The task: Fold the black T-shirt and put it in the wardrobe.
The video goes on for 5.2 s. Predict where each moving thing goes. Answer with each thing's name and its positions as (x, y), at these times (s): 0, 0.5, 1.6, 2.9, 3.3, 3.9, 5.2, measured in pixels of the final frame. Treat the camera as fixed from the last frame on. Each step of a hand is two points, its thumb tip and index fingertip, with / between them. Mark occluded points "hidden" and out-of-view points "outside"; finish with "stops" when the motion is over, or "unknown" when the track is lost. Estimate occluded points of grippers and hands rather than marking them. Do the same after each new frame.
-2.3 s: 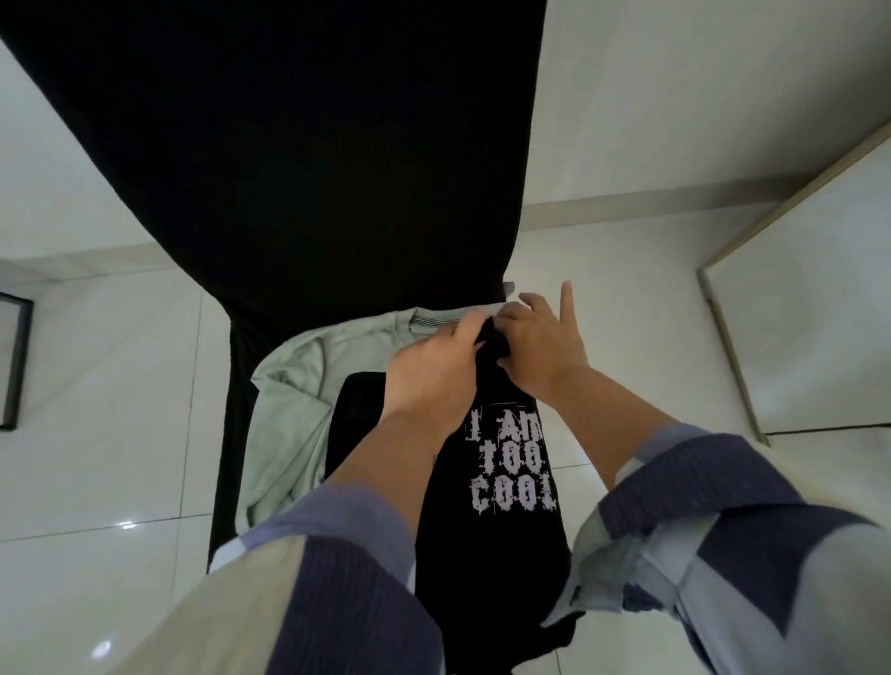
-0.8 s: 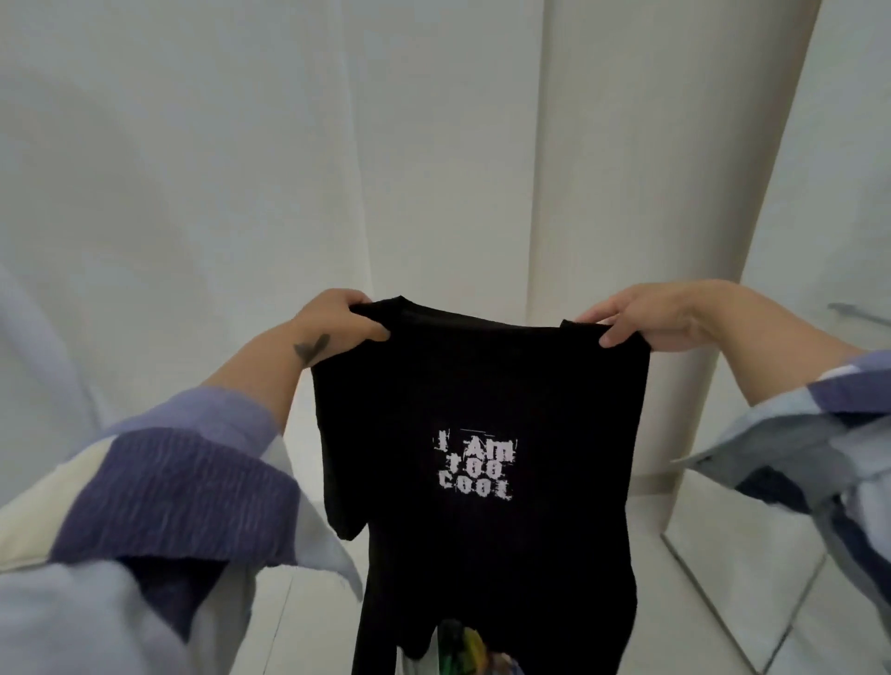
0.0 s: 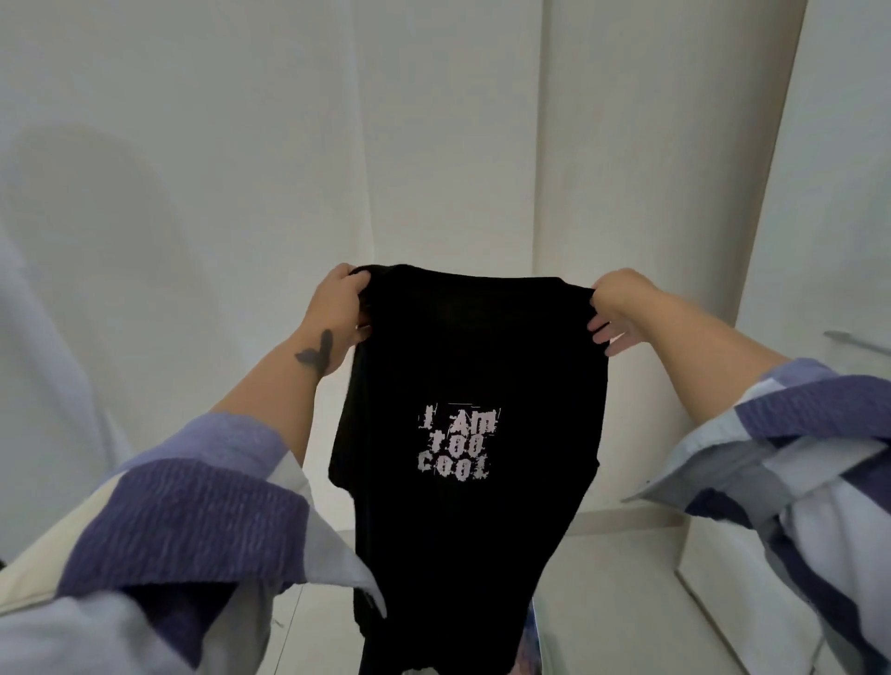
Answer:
black T-shirt with white lettering: (464, 466) (462, 486) (453, 443) outside outside outside (477, 597)
left hand: (364, 279)/(379, 284) (352, 280)/(369, 290) (416, 329)/(430, 335) outside (412, 637)/(419, 635) (418, 606)/(409, 615) (427, 613)/(420, 618)
right hand: (593, 309)/(592, 320) (570, 290)/(561, 290) (494, 295)/(479, 311) outside (524, 638)/(513, 635) (522, 608)/(524, 603) (467, 556)/(473, 559)

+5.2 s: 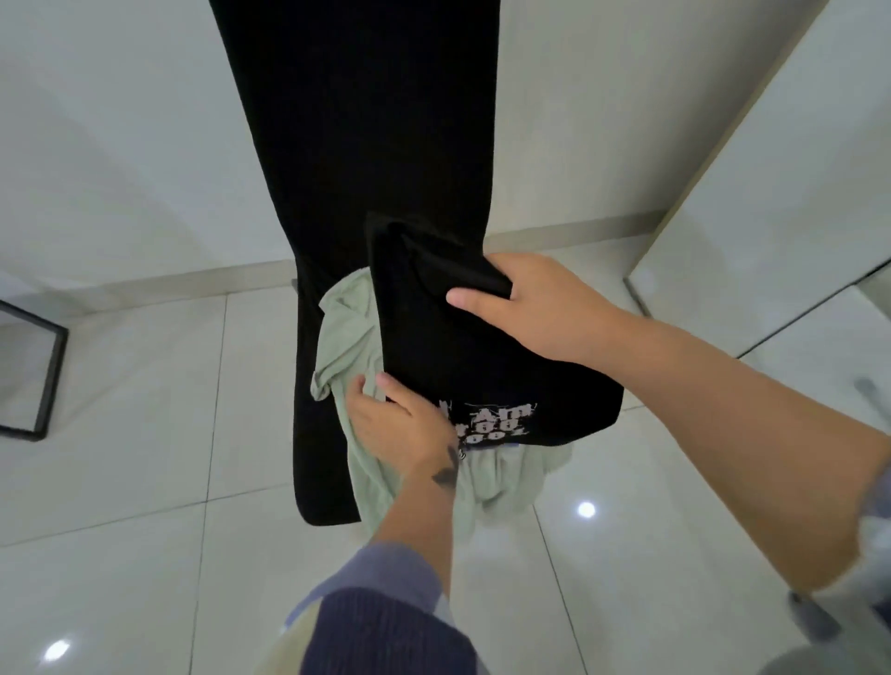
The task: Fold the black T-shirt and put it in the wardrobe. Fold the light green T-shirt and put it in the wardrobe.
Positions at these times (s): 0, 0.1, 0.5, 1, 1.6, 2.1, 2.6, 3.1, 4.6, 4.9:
black T-shirt with white lettering: (473, 362) (532, 294) hidden hidden hidden outside outside outside hidden hidden
light green Nevada T-shirt: (365, 404) (365, 404) (365, 404) (365, 404) (365, 404) (365, 404) (365, 404) (365, 404) (365, 404) (462, 299)
left hand: (374, 373)/(363, 372) (383, 369)/(374, 378) (699, 99)/(671, 146) unknown
right hand: (445, 289)/(452, 293) (501, 194)/(503, 205) unknown

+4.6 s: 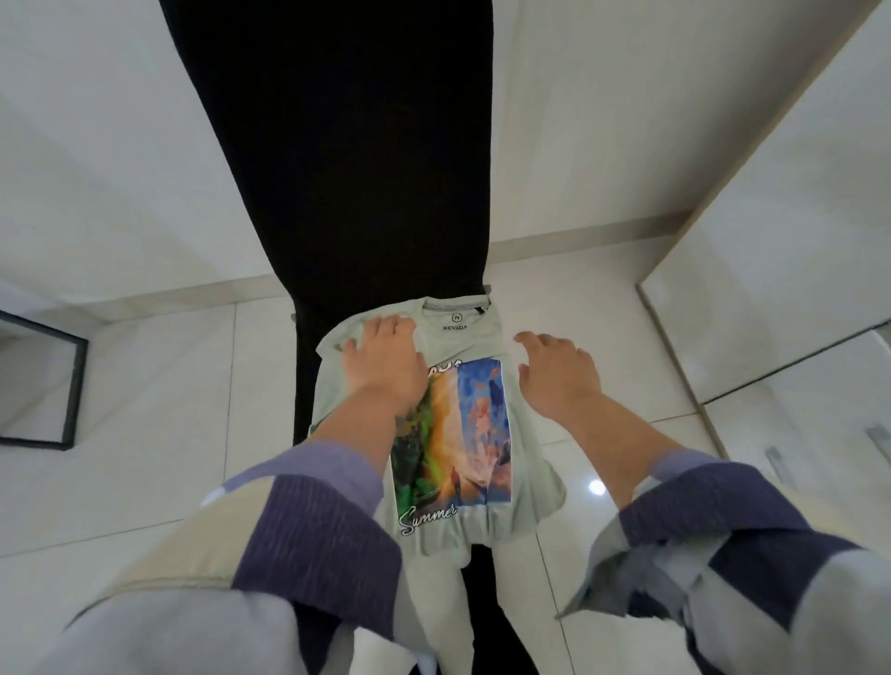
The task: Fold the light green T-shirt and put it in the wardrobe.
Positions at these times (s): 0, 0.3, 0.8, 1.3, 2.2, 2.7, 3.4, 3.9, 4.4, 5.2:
light green Nevada T-shirt: (445, 431) (448, 407) (445, 410) (439, 411) hidden hidden hidden hidden outside outside
left hand: (419, 347)/(410, 317) (421, 324)/(408, 295) (399, 302)/(398, 296) (348, 282)/(347, 260) unknown
right hand: (526, 363)/(520, 330) (505, 323)/(494, 300) (494, 311)/(488, 306) (503, 291)/(491, 289) unknown

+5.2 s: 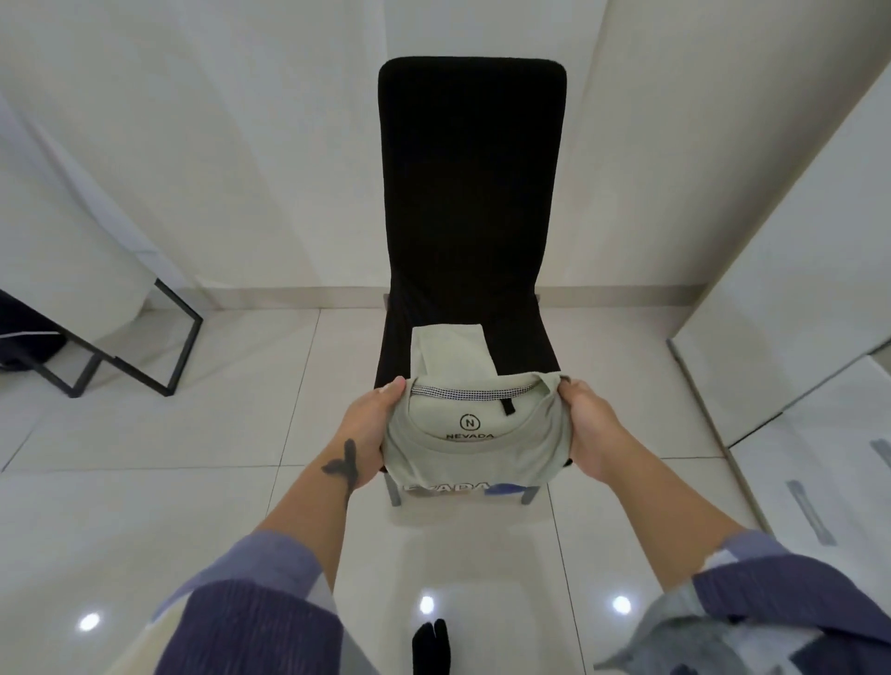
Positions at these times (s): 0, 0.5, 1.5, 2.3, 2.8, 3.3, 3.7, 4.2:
light green Nevada T-shirt: (471, 438) (458, 407) (461, 405) (525, 169) (889, 154) outside outside outside
left hand: (406, 378)/(425, 386) (410, 314)/(401, 324) (414, 324)/(399, 334) (413, 244)/(416, 273) (653, 65)/(646, 93) outside outside outside
right hand: (559, 382)/(543, 383) (503, 313)/(500, 317) (422, 328)/(442, 332) outside outside unknown

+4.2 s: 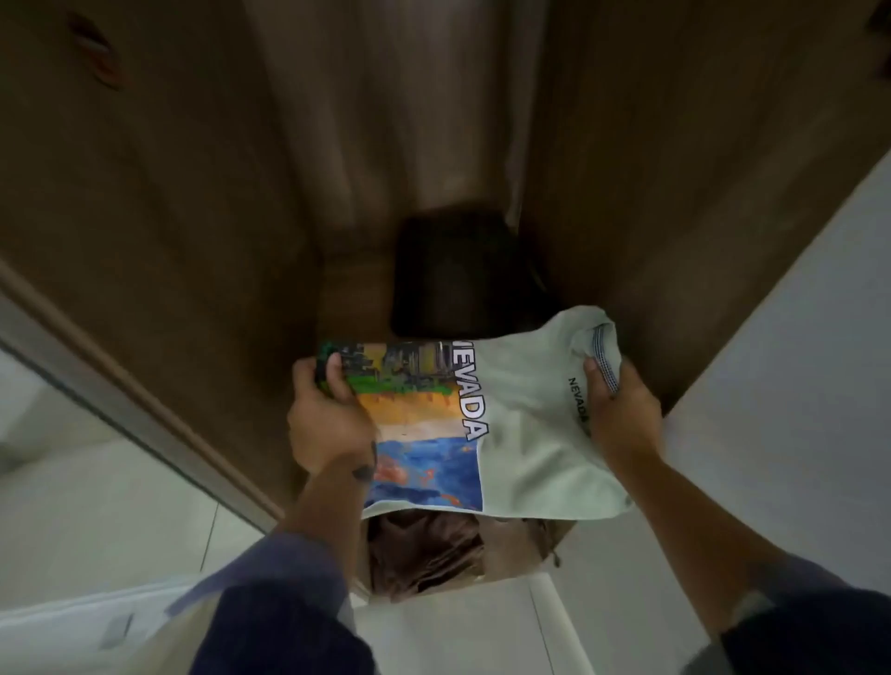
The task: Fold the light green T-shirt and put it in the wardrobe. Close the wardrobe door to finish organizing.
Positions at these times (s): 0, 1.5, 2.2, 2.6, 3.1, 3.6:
light green Nevada T-shirt: (480, 425) (495, 528) (495, 528) (495, 528) (495, 528) hidden
white wardrobe door: (794, 404) (794, 404) (794, 404) outside outside outside
left hand: (325, 354)/(316, 362) outside/(517, 524) unknown
right hand: (591, 356)/(597, 353) outside/(803, 536) unknown

